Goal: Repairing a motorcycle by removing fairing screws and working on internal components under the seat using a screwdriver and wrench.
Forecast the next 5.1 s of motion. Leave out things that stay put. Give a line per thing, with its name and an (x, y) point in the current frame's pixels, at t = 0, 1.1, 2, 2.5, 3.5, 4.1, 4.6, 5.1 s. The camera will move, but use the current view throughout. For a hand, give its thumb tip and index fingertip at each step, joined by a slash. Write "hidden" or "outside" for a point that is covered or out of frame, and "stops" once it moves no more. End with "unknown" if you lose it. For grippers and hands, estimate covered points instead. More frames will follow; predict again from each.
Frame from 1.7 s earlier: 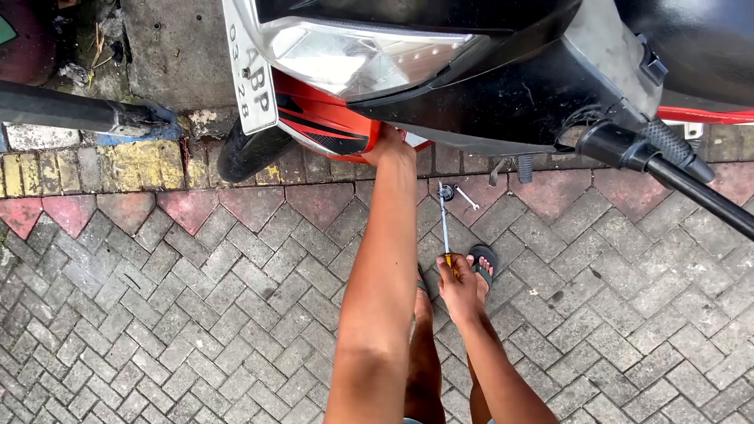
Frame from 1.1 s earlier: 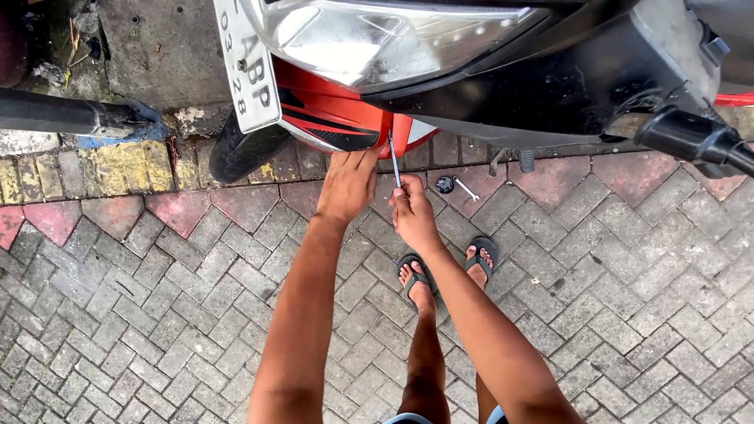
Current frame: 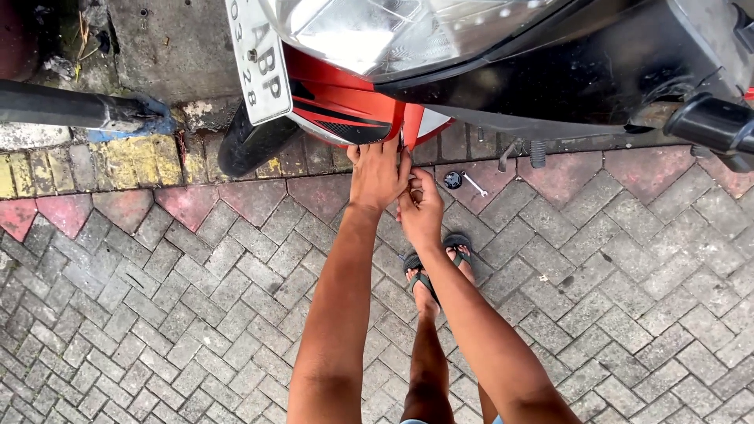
yellow-handled screwdriver: (410, 188) hidden (419, 216) (468, 240) (457, 233) (478, 207) (470, 177) (468, 183)
left hand: (404, 153)/(397, 127) (414, 137)/(402, 134) (409, 125)/(394, 120) (408, 122)/(405, 119) (464, 267)/(461, 256) (468, 257)/(465, 254) (464, 235)/(464, 227) (391, 196)/(395, 190)
right hand: (405, 184)/(405, 175) (397, 185)/(398, 192) (417, 219)/(411, 221) (466, 266)/(464, 262) (467, 258)/(461, 252) (477, 229)/(476, 225) (463, 187)/(461, 187) (478, 188)/(482, 186)

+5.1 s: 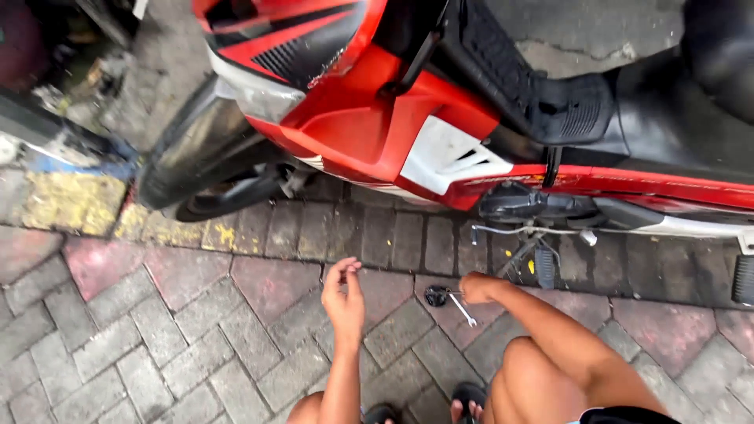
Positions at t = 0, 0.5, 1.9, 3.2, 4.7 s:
yellow-handled screwdriver: (450, 293) (472, 266) (506, 7) outside outside
left hand: (349, 269)/(356, 261) (371, 18)/outside (350, 35)/outside (350, 37)/outside (364, 7)/outside
right hand: (463, 301)/(468, 300) (524, 279)/(500, 271) (577, 44)/(566, 17) (595, 26)/outside (580, 59)/(597, 4)

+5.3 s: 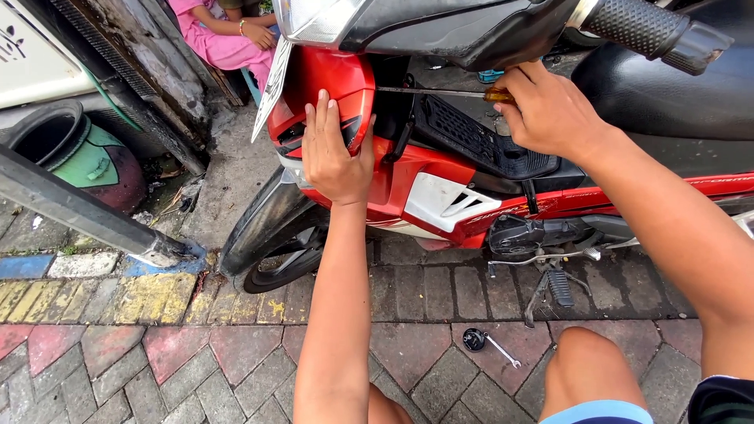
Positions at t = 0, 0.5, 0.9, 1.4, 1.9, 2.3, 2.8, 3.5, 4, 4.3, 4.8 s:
yellow-handled screwdriver: (454, 93) (450, 92) (449, 94) (447, 96) (445, 99) (447, 98) (449, 97) (445, 100) (452, 105) (455, 115) (503, 249)
left hand: (370, 114)/(334, 103) (368, 114)/(334, 102) (368, 113)/(333, 103) (368, 114)/(334, 104) (369, 119)/(335, 103) (368, 120)/(334, 104) (370, 120)/(336, 104) (368, 116)/(332, 102) (375, 97)/(379, 79) (378, 85)/(376, 81) (471, 271)/(467, 261)
right hand: (503, 107)/(504, 87) (499, 106)/(502, 84) (489, 105)/(500, 88) (485, 108)/(495, 86) (482, 112)/(488, 99) (490, 104)/(495, 91) (486, 106)/(493, 88) (479, 108)/(483, 104) (481, 113)/(476, 112) (487, 129)/(481, 126) (486, 276)/(482, 272)

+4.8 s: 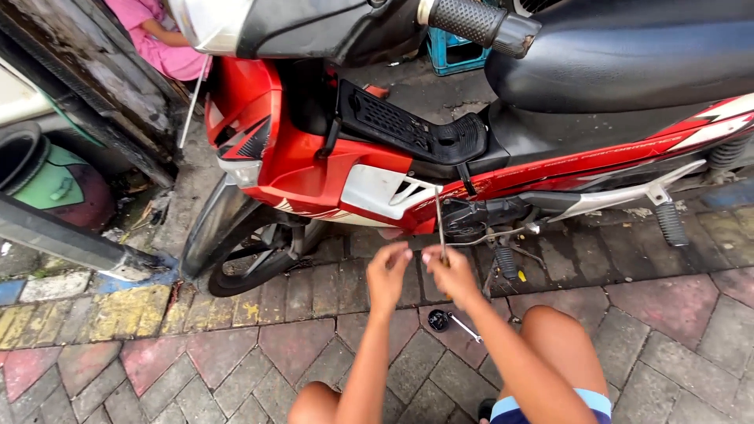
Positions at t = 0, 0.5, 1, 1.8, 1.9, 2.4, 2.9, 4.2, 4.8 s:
yellow-handled screwdriver: (441, 231) (427, 318) (477, 320) (480, 312) (482, 319) (465, 316) (462, 312) (446, 333) (326, 313)
small silver wrench: (467, 329) (467, 329) (467, 329) (467, 329) (467, 329) (466, 319) (463, 320) (452, 341) (337, 326)
small black cup of screws: (438, 320) (438, 320) (438, 320) (438, 320) (438, 320) (438, 320) (443, 320) (412, 357) (297, 368)
left hand: (410, 253)/(407, 244) (419, 339)/(418, 341) (434, 352)/(437, 352) (420, 356)/(424, 355) (425, 351)/(429, 350) (437, 330)/(439, 335) (436, 327)/(438, 333) (411, 367)/(404, 361) (296, 396)/(291, 366)
right hand: (426, 257)/(424, 254) (424, 343)/(420, 336) (464, 337)/(465, 334) (469, 320)/(467, 329) (478, 327)/(476, 336) (468, 323)/(474, 323) (467, 325)/(474, 324) (449, 346)/(441, 348) (314, 324)/(326, 344)

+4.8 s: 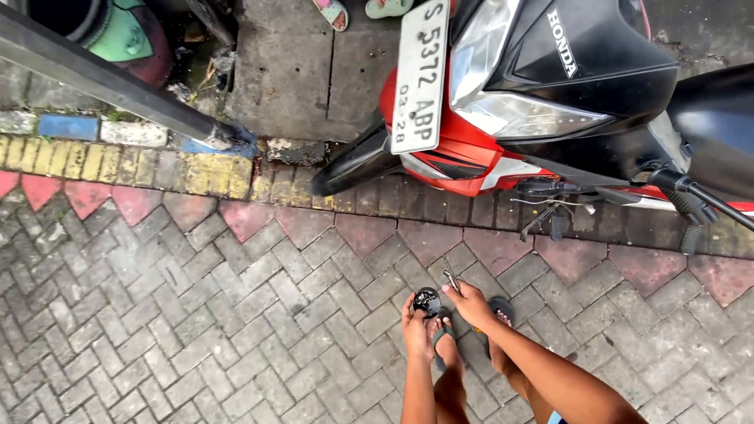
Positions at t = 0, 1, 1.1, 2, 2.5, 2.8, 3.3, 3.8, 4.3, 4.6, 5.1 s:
yellow-handled screwdriver: (452, 280) (382, 224) (380, 190) (272, 63) (268, 19) outside outside outside outside outside outside
small silver wrench: (452, 284) (382, 222) (378, 185) (237, 46) outside outside outside outside outside outside outside
small black cup of screws: (426, 303) (361, 240) (354, 204) (223, 58) (223, 5) outside outside outside outside outside outside
left hand: (424, 316)/(415, 295) (330, 267)/(338, 249) (323, 240)/(332, 224) (35, 82)/(54, 79) (133, 5)/(157, 14) outside outside outside outside outside outside
right hand: (446, 287)/(450, 298) (374, 224)/(368, 210) (373, 186)/(375, 175) (249, 68)/(257, 56) (247, 23)/(258, 13) outside outside outside outside outside outside

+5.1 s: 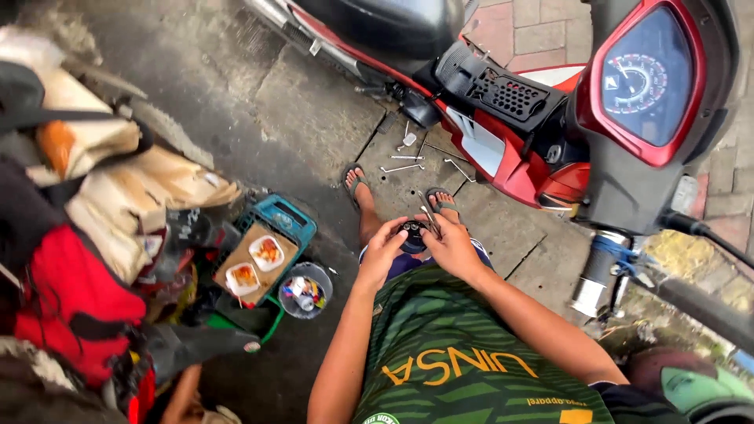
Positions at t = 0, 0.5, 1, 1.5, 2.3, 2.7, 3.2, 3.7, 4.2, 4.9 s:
yellow-handled screwdriver: (430, 217) (394, 183) (397, 175) (380, 171) (368, 159) (377, 153) (401, 160) (396, 170) (402, 168) (402, 168)
small silver wrench: (431, 221) (394, 188) (400, 182) (384, 176) (370, 163) (378, 158) (400, 167) (392, 168) stops
small black cup of screws: (412, 237) (336, 171) (345, 179) (352, 174) (347, 156) (358, 157) (384, 160) stops
left hand: (404, 232)/(404, 215) (332, 173)/(335, 158) (338, 186)/(339, 172) (346, 181)/(346, 169) (343, 161)/(344, 154) (354, 164)/(353, 154) (382, 168)/(376, 158) (372, 186)/(367, 179) (373, 184)/(370, 176) (384, 149)/(387, 142)
right hand: (425, 229)/(419, 218) (391, 199)/(391, 199) (400, 192)/(403, 203) (385, 183)/(389, 188) (371, 168)/(370, 168) (376, 163)/(375, 164) (399, 170)/(398, 169) (400, 176)/(400, 174) (401, 187)/(401, 185) (432, 144)/(437, 138)

